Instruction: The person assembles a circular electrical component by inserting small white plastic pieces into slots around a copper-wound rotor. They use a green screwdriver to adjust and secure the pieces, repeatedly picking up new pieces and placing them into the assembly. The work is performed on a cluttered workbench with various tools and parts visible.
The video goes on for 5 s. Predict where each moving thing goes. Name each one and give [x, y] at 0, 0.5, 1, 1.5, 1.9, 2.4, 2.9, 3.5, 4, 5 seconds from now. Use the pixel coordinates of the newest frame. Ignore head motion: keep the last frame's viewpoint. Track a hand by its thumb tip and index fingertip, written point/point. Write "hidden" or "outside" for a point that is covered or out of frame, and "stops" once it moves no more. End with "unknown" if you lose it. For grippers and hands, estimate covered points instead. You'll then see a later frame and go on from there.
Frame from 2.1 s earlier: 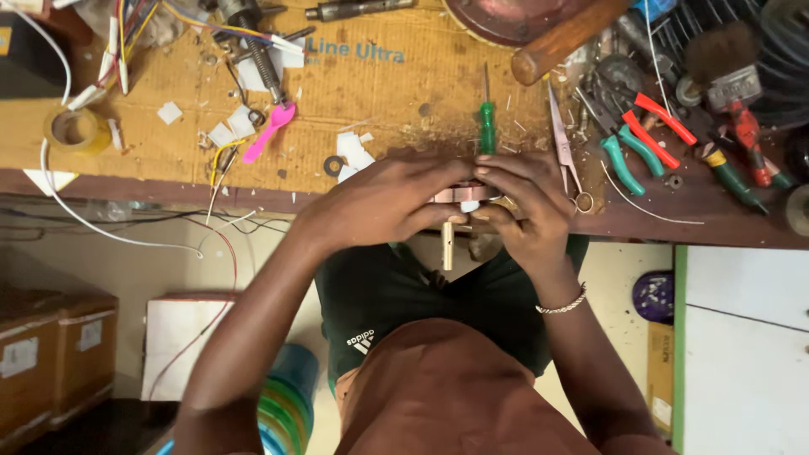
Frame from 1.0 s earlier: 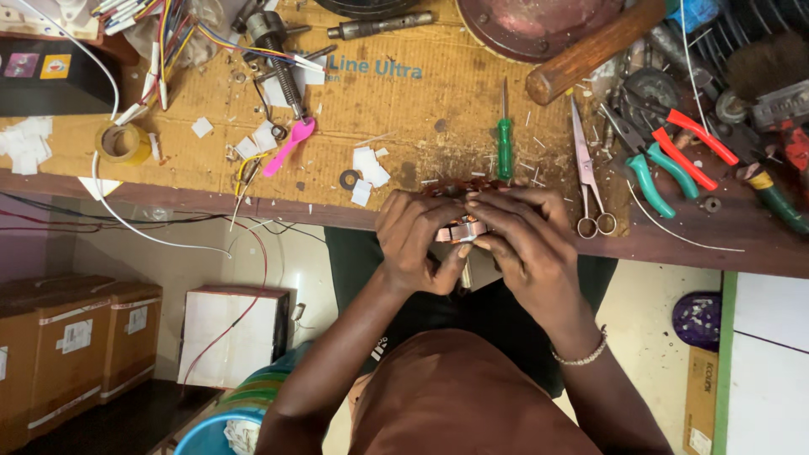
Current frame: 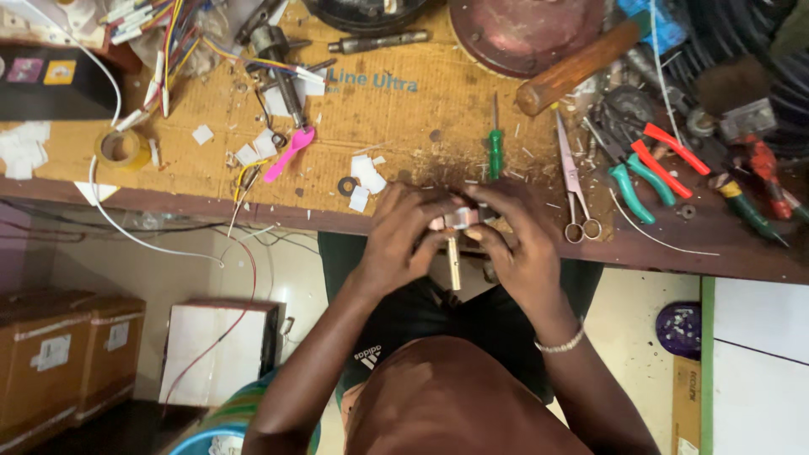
copper-wound circular rotor with shaft: [458, 212] [447, 167] [438, 171] [446, 169] [449, 165] [449, 165] [448, 165] [446, 166] [446, 168] [453, 166]
green screwdriver: [496, 139] [496, 139] [494, 141] [568, 199] [560, 217] [533, 199] [530, 206] [517, 194] [519, 208] [515, 223]
small white plastic piece: [461, 217] [452, 176] [435, 189] [448, 185] [451, 182] [451, 181] [451, 182] [449, 183] [446, 184] hidden
left hand: [450, 232]/[453, 201] [427, 189]/[437, 160] [438, 206]/[431, 165] [445, 198]/[443, 164] [449, 200]/[442, 164] [450, 200]/[443, 165] [447, 201]/[443, 165] [450, 203]/[446, 165] [450, 193]/[453, 158] [462, 192]/[467, 158]
right hand: [465, 229]/[475, 193] [561, 171]/[552, 166] [500, 150]/[507, 109] [556, 210]/[561, 182] [543, 219]/[563, 201] [517, 199]/[557, 191] [516, 203]/[539, 199] [489, 196]/[504, 183] [501, 192]/[497, 190] [500, 207]/[504, 208]

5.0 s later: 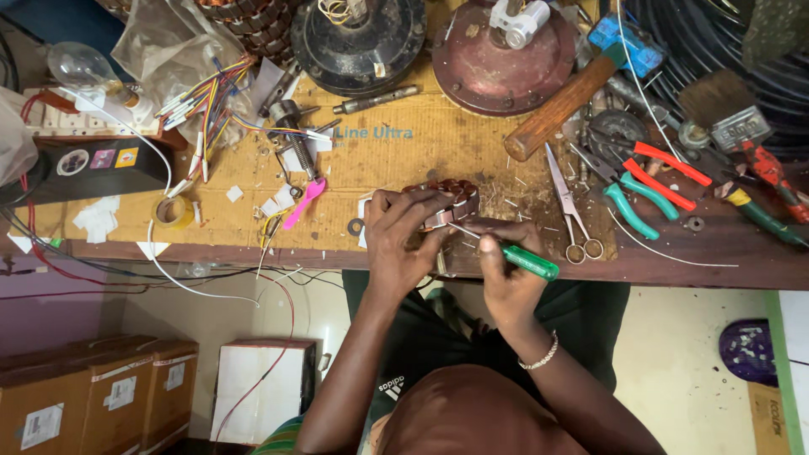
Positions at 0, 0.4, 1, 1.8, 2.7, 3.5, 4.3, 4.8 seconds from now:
copper-wound circular rotor with shaft: [437, 205] [442, 204] [434, 199] [425, 205] [437, 198] [437, 202] [444, 202] [458, 205]
green screwdriver: [508, 252] [552, 231] [517, 199] [499, 207] [505, 192] [477, 194] [581, 214] [542, 235]
left hand: [449, 227]/[447, 196] [456, 236]/[442, 193] [456, 229]/[437, 207] [458, 237]/[443, 198] [456, 230]/[454, 194] [452, 233]/[453, 199] [455, 235]/[446, 190] [468, 226]/[478, 195]
right hand: [488, 237]/[493, 238] [538, 220]/[536, 222] [500, 209]/[507, 197] [490, 224]/[495, 204] [487, 217]/[491, 197] [463, 219]/[471, 200] [603, 214]/[602, 200] [549, 232]/[547, 223]

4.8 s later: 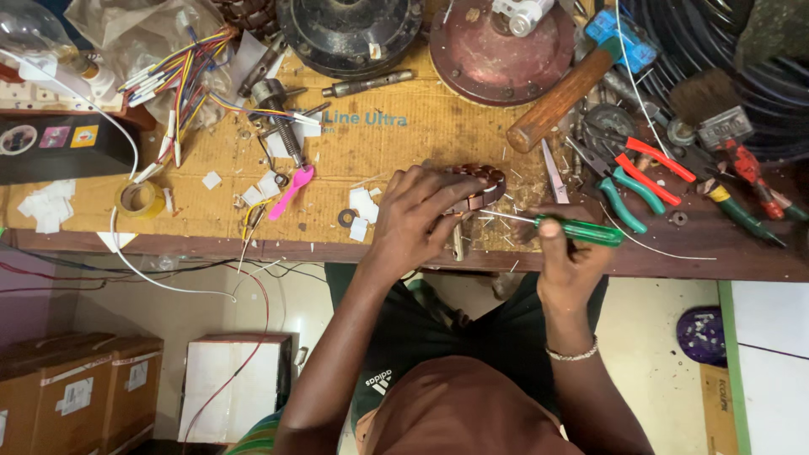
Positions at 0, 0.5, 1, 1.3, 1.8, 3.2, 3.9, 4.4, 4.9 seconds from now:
green screwdriver: [551, 225] [528, 259] [566, 205] [486, 154] stops
metal scissors: [559, 190] [559, 190] [559, 190] [559, 190] [559, 190] [589, 231] [505, 288] [491, 303] [487, 302]
small white plastic piece: [358, 229] [358, 229] [358, 229] [358, 229] [358, 229] [331, 244] [469, 265] stops
left hand: [463, 213]/[477, 181] [451, 214]/[486, 173] [458, 220]/[464, 170] [460, 219]/[463, 164] [457, 225]/[460, 181] [329, 255]/[316, 241] [464, 264]/[465, 256] stops
right hand: [546, 221]/[543, 212] [506, 239]/[517, 231] [541, 204]/[547, 187] [543, 168]/[544, 145] [475, 222]/[460, 170] [580, 288]/[602, 243] [498, 371]/[480, 326] [492, 378]/[466, 336] [495, 371]/[475, 344]

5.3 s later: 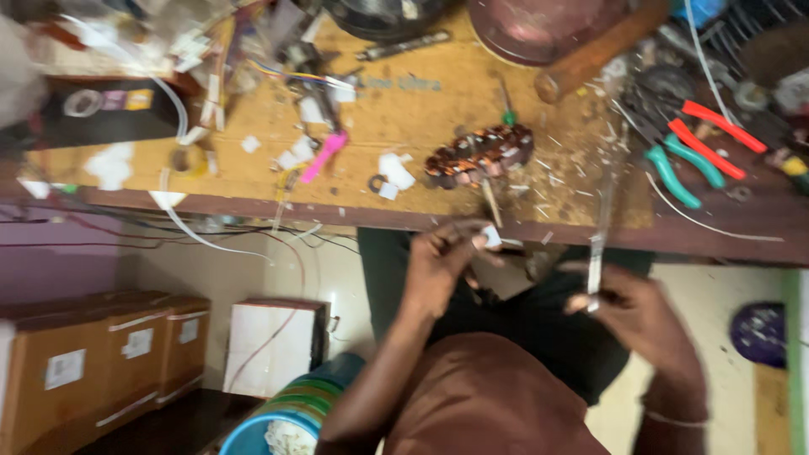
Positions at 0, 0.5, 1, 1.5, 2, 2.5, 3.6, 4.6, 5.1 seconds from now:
metal scissors: [598, 240] hidden hidden hidden [633, 180] stops
small white plastic piece: [490, 236] [517, 272] [531, 244] [538, 263] [510, 277] [539, 280] [537, 296] [512, 276] [517, 290]
left hand: [482, 241]/[487, 225] [512, 272]/[515, 266] [514, 261]/[509, 258] [517, 266]/[520, 267] [497, 278]/[494, 276] [530, 276]/[523, 268] [518, 288]/[515, 288] [494, 277]/[493, 278] [517, 306]/[514, 291]
right hand: [575, 307]/[572, 276] [571, 224]/[572, 204] [543, 240]/[532, 225] [547, 254]/[538, 239] [522, 271]/[520, 255] [539, 274]/[540, 262] [536, 299]/[553, 291] [514, 277]/[516, 269] [520, 292]/[526, 286]

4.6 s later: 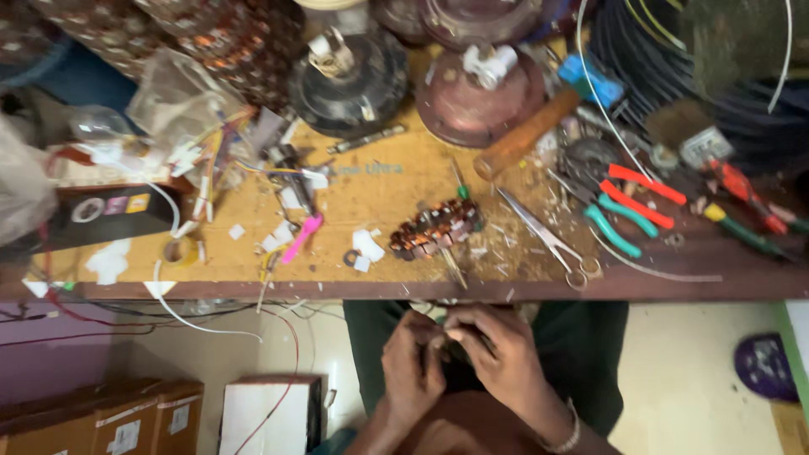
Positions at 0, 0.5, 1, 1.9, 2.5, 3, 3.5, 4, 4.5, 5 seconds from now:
copper-wound circular rotor with shaft: [436, 229] [436, 229] [436, 229] [450, 222] [440, 223] [438, 218] [442, 211] [443, 211] [428, 212] [435, 209]
small white plastic piece: [444, 329] [451, 343] [468, 363] [491, 248] [471, 219] [464, 214] [462, 212] [459, 209] [438, 211] [441, 210]
left hand: [437, 331]/[434, 332] [452, 357]/[447, 342] [462, 371]/[459, 347] [445, 241]/[435, 181] [443, 242]/[435, 201] [441, 234]/[434, 197] [456, 225]/[452, 184] [454, 220]/[456, 185] [437, 219]/[440, 185] [440, 222]/[443, 189]
right hand: [454, 329]/[454, 321] [462, 344]/[467, 337] [475, 354]/[476, 354] [497, 239]/[501, 236] [486, 218]/[484, 215] [478, 215]/[474, 211] [473, 215]/[471, 207] [472, 210]/[470, 201] [456, 212]/[447, 202] [459, 215]/[454, 206]

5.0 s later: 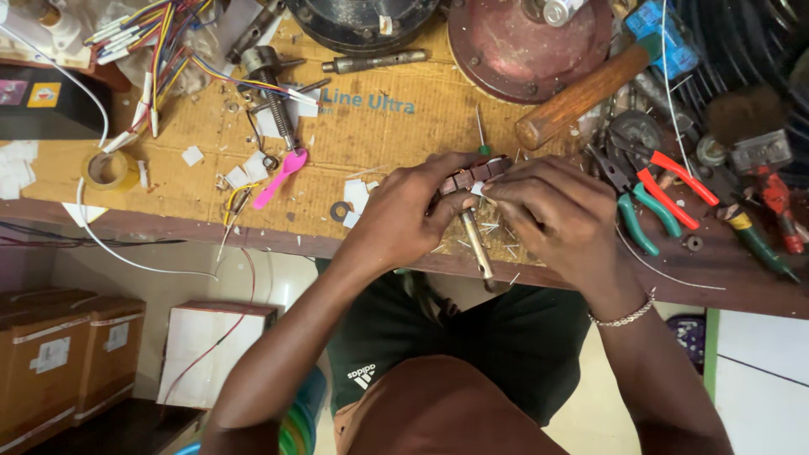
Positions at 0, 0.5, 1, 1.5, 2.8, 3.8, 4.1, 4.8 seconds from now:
copper-wound circular rotor with shaft: [463, 179] [473, 176] [479, 186] [464, 228] [461, 237] [467, 236] [461, 230] [460, 241]
small white plastic piece: [478, 188] [486, 182] [491, 191] [473, 242] [464, 264] [468, 274] [459, 271] [459, 254]
left hand: [469, 200]/[479, 157] [481, 193]/[492, 151] [482, 201]/[494, 161] [464, 251]/[490, 209] [470, 265]/[455, 224] [468, 281]/[462, 243] [462, 275]/[458, 241] [455, 248]/[457, 214]
right hand: [497, 197]/[499, 189] [510, 204]/[497, 184] [503, 209]/[495, 192] [484, 242]/[483, 222] [466, 263]/[477, 225] [484, 282]/[477, 238] [474, 271]/[467, 233] [483, 269]/[484, 225]

